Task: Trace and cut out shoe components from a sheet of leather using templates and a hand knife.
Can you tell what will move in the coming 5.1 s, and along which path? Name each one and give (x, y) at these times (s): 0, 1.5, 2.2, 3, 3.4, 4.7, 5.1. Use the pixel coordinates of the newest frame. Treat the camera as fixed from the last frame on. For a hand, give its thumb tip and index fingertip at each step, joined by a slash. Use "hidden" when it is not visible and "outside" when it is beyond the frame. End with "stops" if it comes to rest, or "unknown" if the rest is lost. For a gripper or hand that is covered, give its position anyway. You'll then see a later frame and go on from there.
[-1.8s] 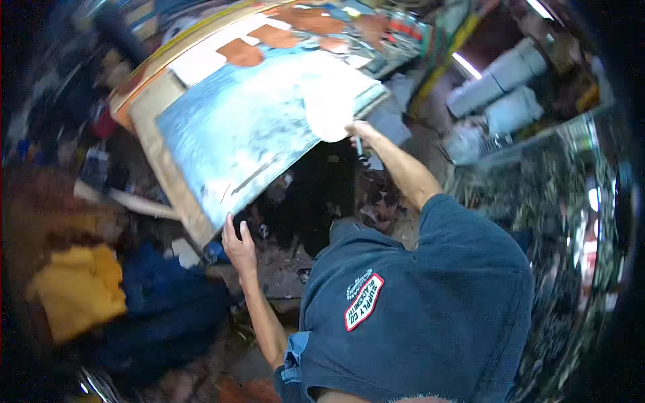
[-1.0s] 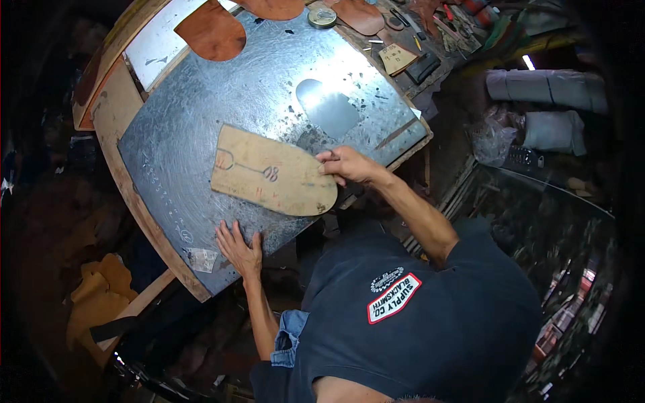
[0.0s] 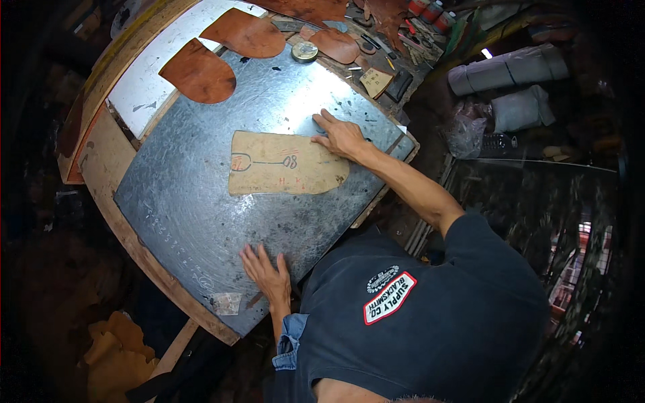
tan cardboard template marked 80: (287, 163) (277, 175) stops
dark-handled hand knife: hidden (356, 141) (343, 154) (353, 72) (356, 52) (362, 42) (349, 25)
rounded grey metal template: (314, 119) (323, 136) (315, 135) (336, 107) stops
large brown leather sheet: (307, 8) (307, 8) (307, 8) (307, 8) (307, 8) (307, 8) outside
small rounded brown leather piece: (336, 45) (336, 45) (336, 45) (336, 45) (335, 45) (357, 45) (357, 45)
left hand: (281, 254)/(260, 243) (339, 164)/(310, 147) (335, 165)/(308, 147) (329, 172)/(308, 155) (331, 172)/(309, 157) stops
right hand: (315, 140)/(318, 117) (372, 145)/(358, 135) (345, 143)/(339, 139) (352, 76)/(351, 70) (350, 57)/(355, 45) (349, 23)/(348, 27) (338, 9)/(340, 11)

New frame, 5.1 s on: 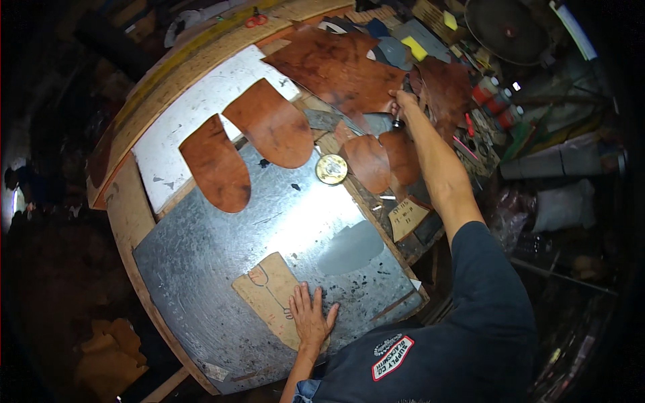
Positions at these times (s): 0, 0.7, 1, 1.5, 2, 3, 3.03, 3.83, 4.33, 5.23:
tan cardboard template marked 80: (276, 299) (269, 310) (272, 310) (222, 325) (197, 336) stops
dark-handled hand knife: (399, 114) (373, 198) (354, 249) (316, 335) (333, 354) hidden hidden hidden (272, 292) (324, 323)
rounded grey metal template: (351, 249) (351, 249) (351, 249) (351, 249) (351, 249) (351, 243) (353, 245) (338, 292) (304, 312) (301, 299)
large brown leather sheet: (338, 71) (274, 208) (166, 294) (236, 289) (260, 307) (255, 280) (257, 281) (257, 304) stops
left hand: (334, 305)/(317, 288) (305, 309)/(293, 292) (328, 315)/(318, 294) (266, 333)/(256, 318) (241, 339)/(225, 326) (243, 340)/(232, 332) (243, 340)/(233, 333) (358, 343)/(347, 323) (279, 357)/(269, 350) (291, 337)/(277, 323)
right hand: (389, 91)/(392, 94) (373, 137)/(383, 136) (176, 201)/(202, 189) (293, 316)/(292, 304) (328, 343)/(329, 339) (365, 234)/(372, 208) (370, 232)/(375, 212) (333, 264)/(329, 259) (274, 296)/(272, 293) (313, 325)/(316, 305)

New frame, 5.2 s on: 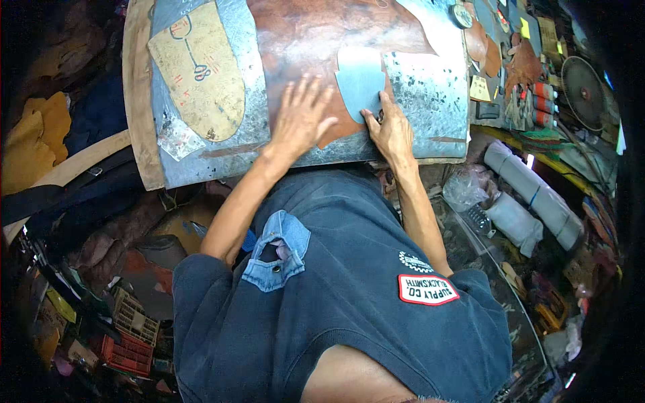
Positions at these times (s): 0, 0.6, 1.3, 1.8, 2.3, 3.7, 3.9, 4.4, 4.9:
dark-handled hand knife: (381, 117) (382, 139) (448, 125) (447, 134) hidden (443, 142) hidden hidden hidden
rounded grey metal template: (361, 83) (354, 80) (434, 80) (420, 88) (410, 86) (392, 95) (407, 105) (407, 102) (406, 134)
small trapezoid metal template: (179, 139) (179, 139) (179, 139) (179, 139) (179, 139) (179, 139) (179, 139) (179, 139) (162, 155)
left hand: (331, 116)/(328, 88) (344, 125)/(343, 91) (346, 136)/(348, 108) (355, 134)/(354, 116) (352, 130)/(358, 116) (353, 128)/(350, 99) (353, 126)/(347, 98) (187, 134)/(160, 124) (140, 139)/(133, 132)
right hand: (366, 113)/(384, 93) (378, 102)/(375, 97) (451, 99)/(452, 99) (449, 100)/(448, 96) (463, 84)/(481, 79) (401, 123)/(411, 98) (412, 123)/(426, 100) (400, 126)/(425, 107) (406, 146)/(435, 131)

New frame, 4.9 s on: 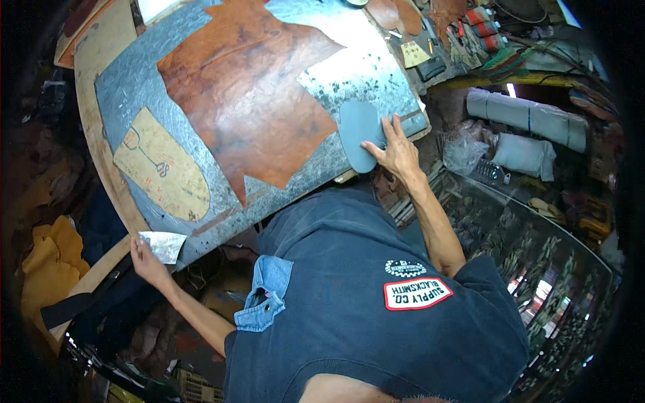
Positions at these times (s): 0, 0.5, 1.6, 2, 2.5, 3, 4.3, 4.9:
dark-handled hand knife: hidden hidden (388, 144) (390, 149) (376, 135) (337, 83) hidden (353, 108)
rounded grey metal template: (361, 135) (396, 94) stops
large brown leather sheet: (247, 96) (247, 96) (251, 92) (242, 113) (243, 132) (254, 104) stops
small trapezoid metal template: (162, 246) (275, 134) (361, 114) (366, 113) (345, 99) (317, 89) (317, 86) (324, 96)
left hand: (142, 239)/(134, 234) (260, 162)/(246, 145) (206, 148)/(189, 150) (204, 179)/(202, 171) (215, 211)/(214, 213) (217, 192)/(205, 196) (312, 125)/(300, 83) (297, 101)/(290, 89)
right hand: (365, 147)/(387, 118) (362, 147)/(362, 121) (372, 120)/(366, 116) (377, 120)/(374, 118) (358, 108)/(357, 95) (335, 88)/(332, 69) (346, 109)/(336, 93) (345, 104)/(340, 89)

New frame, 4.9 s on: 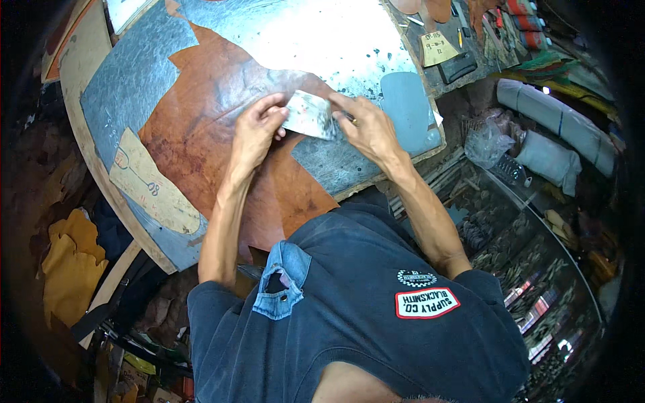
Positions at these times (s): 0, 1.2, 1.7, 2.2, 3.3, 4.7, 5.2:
large brown leather sheet: (220, 131) (220, 131) (220, 131) (220, 131) (221, 129) (218, 182) (218, 182)
small trapezoid metal template: (310, 115) (312, 95) (311, 94) (306, 97) (304, 98) (299, 98) (299, 96)
left hand: (283, 114)/(277, 96) (319, 129)/(303, 110) (319, 129)/(301, 109) (246, 158)/(222, 151) (155, 148)/(151, 147) (296, 126)/(284, 106) (294, 124)/(284, 105)
right hand: (340, 115)/(336, 95) (357, 107)/(344, 94) (358, 110)/(344, 97) (357, 105)/(344, 93) (352, 111)/(351, 103) (340, 117)/(329, 100) (339, 118)/(328, 100)

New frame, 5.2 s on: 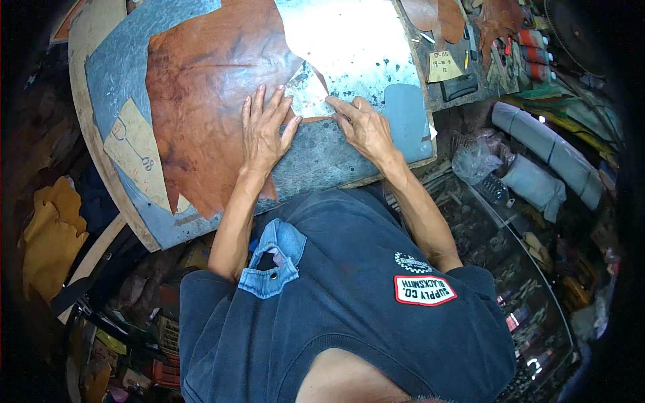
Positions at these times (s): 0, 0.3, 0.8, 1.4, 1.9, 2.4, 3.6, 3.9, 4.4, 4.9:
dark-handled hand knife: hidden (358, 137) (319, 140) (295, 99) (296, 100) (300, 108) (305, 115) (307, 115) (343, 116) (354, 115)
left hand: (297, 118)/(289, 97) (298, 112)/(292, 96) (342, 96)/(313, 94) (371, 91)/(344, 90) (372, 96)/(349, 91) (372, 105)/(352, 92) (299, 99)/(306, 83) (305, 105)/(307, 96) (305, 104)/(314, 95) (310, 109)/(316, 100)
right hand: (340, 118)/(333, 99) (346, 123)/(340, 108) (326, 153)/(322, 130) (302, 107)/(296, 93) (297, 108)/(291, 91) (308, 120)/(304, 104) (324, 118)/(313, 111) (322, 116)/(312, 109) (354, 118)/(343, 111) (366, 114)/(356, 106)

